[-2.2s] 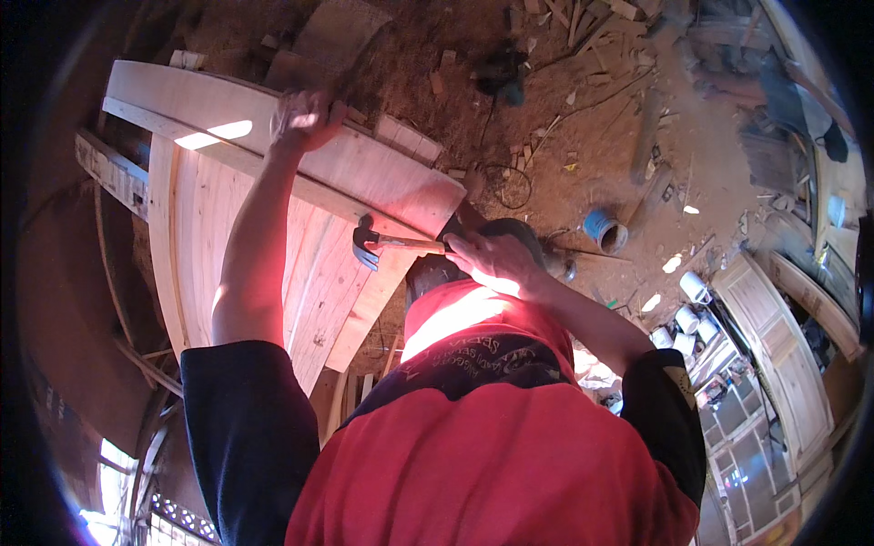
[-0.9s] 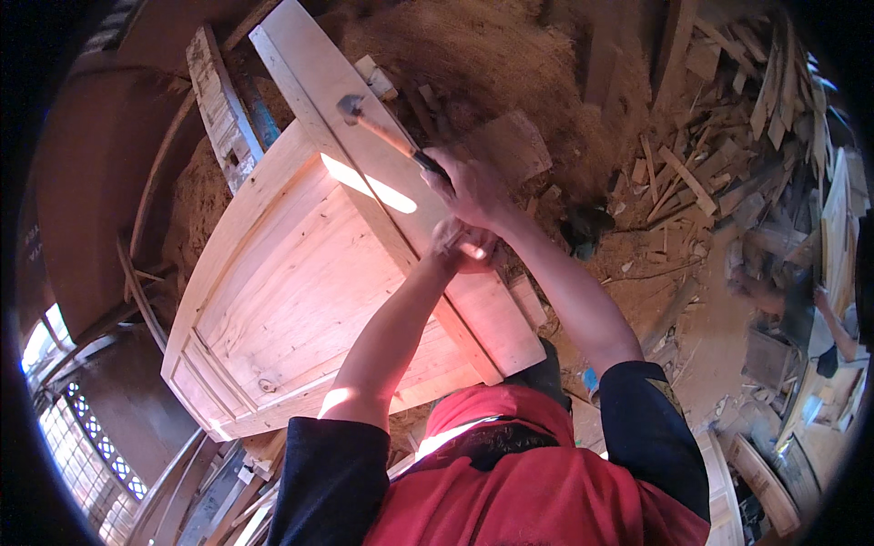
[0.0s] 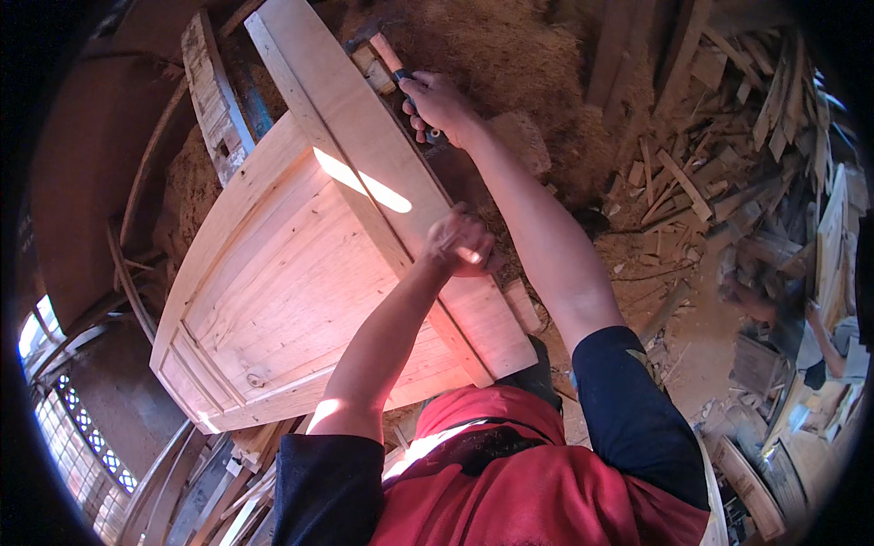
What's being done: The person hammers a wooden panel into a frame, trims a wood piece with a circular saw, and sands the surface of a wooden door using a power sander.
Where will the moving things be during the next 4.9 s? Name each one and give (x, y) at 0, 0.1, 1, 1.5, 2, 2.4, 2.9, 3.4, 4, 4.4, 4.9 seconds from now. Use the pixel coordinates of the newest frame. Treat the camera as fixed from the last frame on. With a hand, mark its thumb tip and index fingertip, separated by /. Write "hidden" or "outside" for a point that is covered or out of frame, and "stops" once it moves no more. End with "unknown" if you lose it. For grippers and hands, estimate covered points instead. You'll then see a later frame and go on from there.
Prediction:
claw hammer with orange and black handle: (396, 68) (414, 69) (419, 180) (330, 122) (331, 122) (326, 128) (302, 272) (319, 273) stops
wooden T-shaped saw guide: (396, 191) (397, 196) (414, 226) (408, 212) (407, 214) (405, 216) (409, 190) (417, 224) (423, 215) (471, 236) (477, 280)
left hand: (486, 255)/(471, 251) (485, 257)/(471, 252) (497, 241)/(496, 222) (501, 237)/(502, 227) (503, 244)/(498, 233) (493, 248)/(489, 234) (475, 238)/(464, 225) (476, 238)/(461, 223) (478, 250)/(458, 243) (463, 250)/(470, 236) (457, 261)/(454, 243)
right hand: (400, 80)/(400, 90) (418, 86)/(417, 97) (464, 213)/(465, 186) (366, 151)/(366, 126) (364, 144)/(370, 125) (354, 149)/(364, 135) (389, 248)/(386, 239) (622, 298)/(623, 290) (532, 337)/(535, 334) (551, 271)/(554, 268) (546, 245)/(549, 239)

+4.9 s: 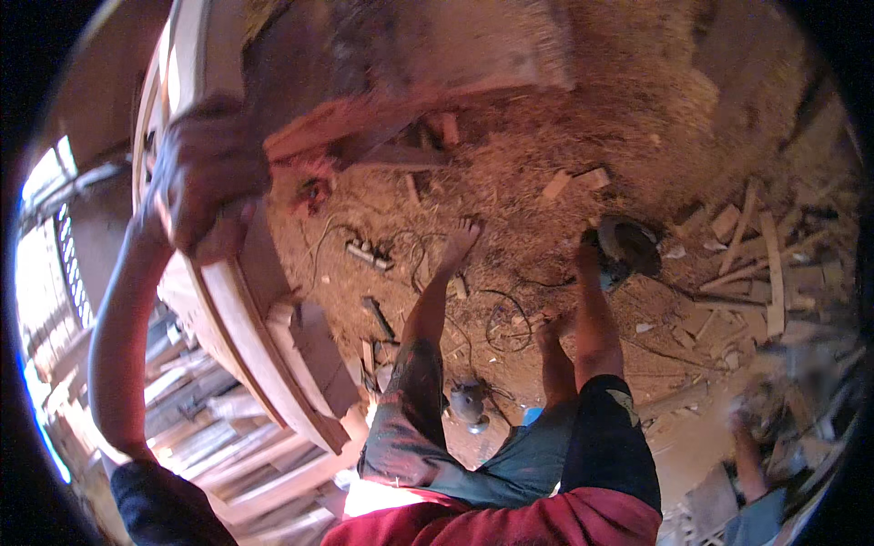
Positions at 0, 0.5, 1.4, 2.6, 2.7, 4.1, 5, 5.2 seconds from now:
blue circular saw: (621, 253) (619, 362) (336, 497) (307, 467) (306, 467) (282, 362) (265, 302) (250, 304)
wooden T-shaped saw guide: (218, 266) (234, 255) (152, 121) stops
left hand: (238, 214)/(245, 178) (302, 209)/(309, 153) (260, 334)/(251, 320) unknown
right hand: (567, 253)/(576, 248) (616, 361)/(623, 352) (327, 524)/(337, 517) (293, 479)/(304, 471) (292, 479)/(303, 470) (252, 396)/(279, 378) (241, 348)/(242, 317) (215, 352)/(221, 306)

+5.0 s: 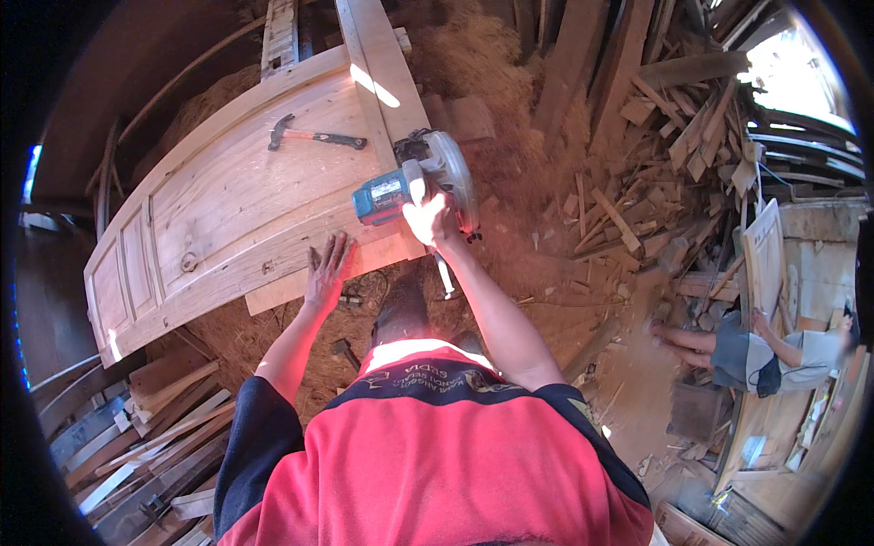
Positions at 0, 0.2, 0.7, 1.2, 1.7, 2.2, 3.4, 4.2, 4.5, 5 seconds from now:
blue circular saw: (421, 187) (421, 181) (407, 171) (410, 154) (413, 138) (399, 128) (383, 89) (375, 64) (372, 55) (368, 47)
left hand: (335, 271)/(349, 241) (341, 279)/(352, 241) (343, 201)/(322, 185) (353, 199)/(328, 183) (356, 200)/(330, 180) stops
right hand: (407, 206)/(417, 186) (401, 199)/(418, 173) (400, 191)/(423, 173) (395, 170)/(409, 163) (406, 154)/(411, 149) (398, 140)/(403, 140) (378, 90)/(382, 99) (370, 64)/(374, 76) (367, 55)/(370, 64) (362, 48)/(367, 56)

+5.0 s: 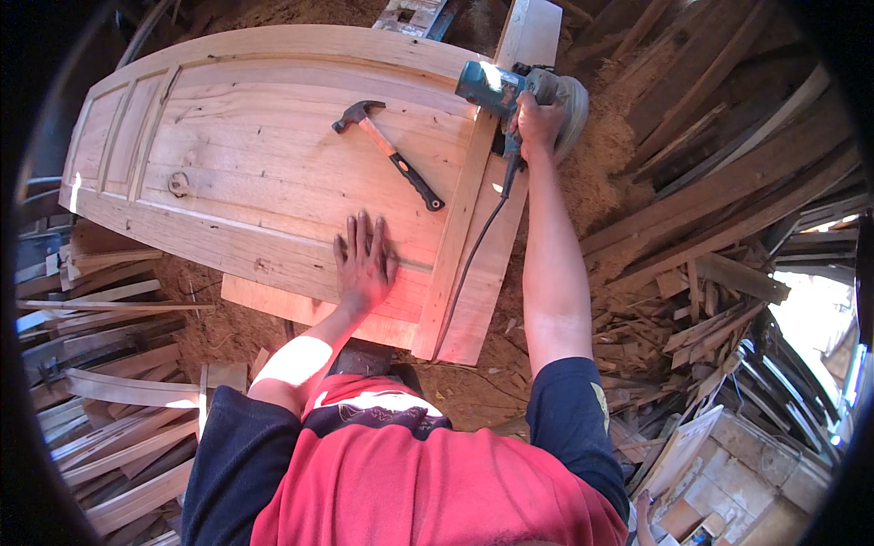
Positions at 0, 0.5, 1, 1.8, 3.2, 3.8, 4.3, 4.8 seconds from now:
blue circular saw: (527, 98) (528, 88) (532, 81) (537, 64) (505, 517) (508, 372) (506, 330) (506, 330)
left hand: (391, 256)/(379, 218) (390, 258)/(378, 219) (389, 258)/(378, 220) (388, 257)/(376, 220) (385, 237)/(377, 217) (323, 193)/(326, 173) (336, 242)/(335, 213) (391, 243)/(382, 209)
right hand: (521, 95)/(518, 108) (523, 83)/(520, 96) (526, 71)/(522, 83) (521, 39)/(524, 51) (458, 498)/(469, 501) (473, 354)/(493, 350) (446, 307)/(447, 305) (405, 344)/(403, 323)

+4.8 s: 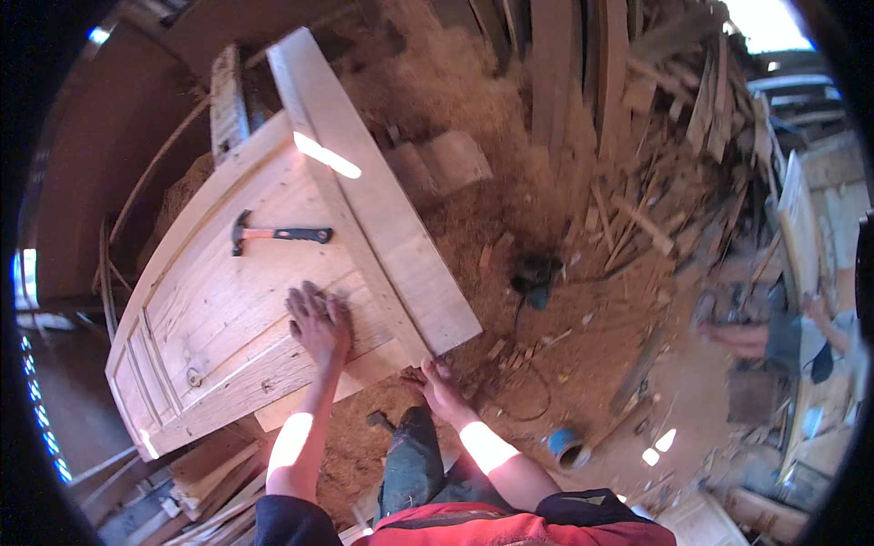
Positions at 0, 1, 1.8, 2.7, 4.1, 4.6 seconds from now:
wooden T-shaped saw guide: (369, 205) (288, 213) (174, 495) outside outside outside
left hand: (333, 301)/(304, 284) (333, 435)/(312, 397) (319, 494)/(290, 488) (236, 517)/(238, 518) outside (263, 509)/(267, 512)
right hand: (421, 369)/(414, 353) (391, 361)/(397, 333) (258, 531)/(223, 504) outside (202, 468)/(204, 462) (250, 487)/(251, 479)

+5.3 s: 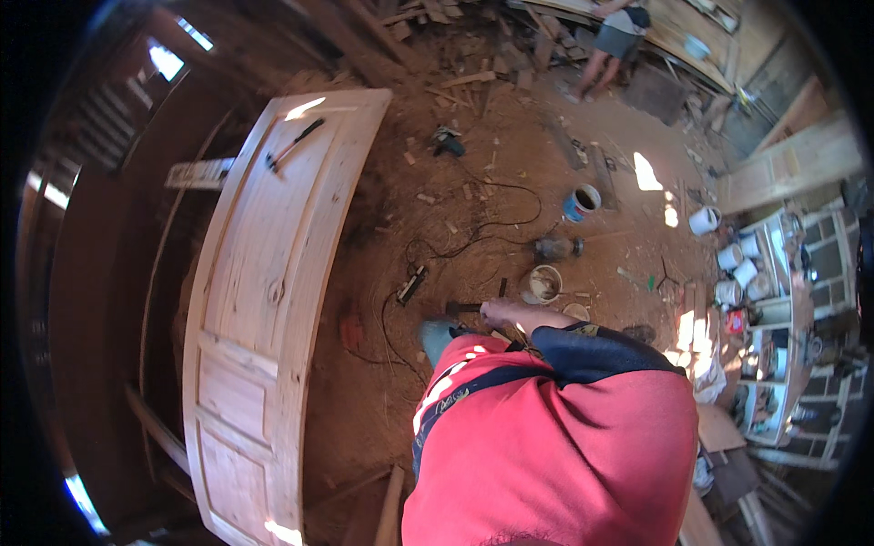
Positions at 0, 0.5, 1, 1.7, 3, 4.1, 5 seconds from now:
claw hammer with orange and black handle: (294, 143) (294, 143) (294, 143) (284, 155) (510, 300) hidden hidden
left hand: (412, 434)/(412, 436) (352, 323)/(351, 324) (364, 245)/(361, 239) (283, 177)/(275, 165) (352, 161)/(351, 137) (341, 176)/(335, 152) (330, 447)/(339, 451)
right hand: (486, 324)/(483, 321) (455, 250)/(455, 249) (537, 315)/(538, 318) (489, 306)/(491, 308) (491, 319)/(497, 318) (498, 236)/(497, 239) (416, 278)/(418, 276)

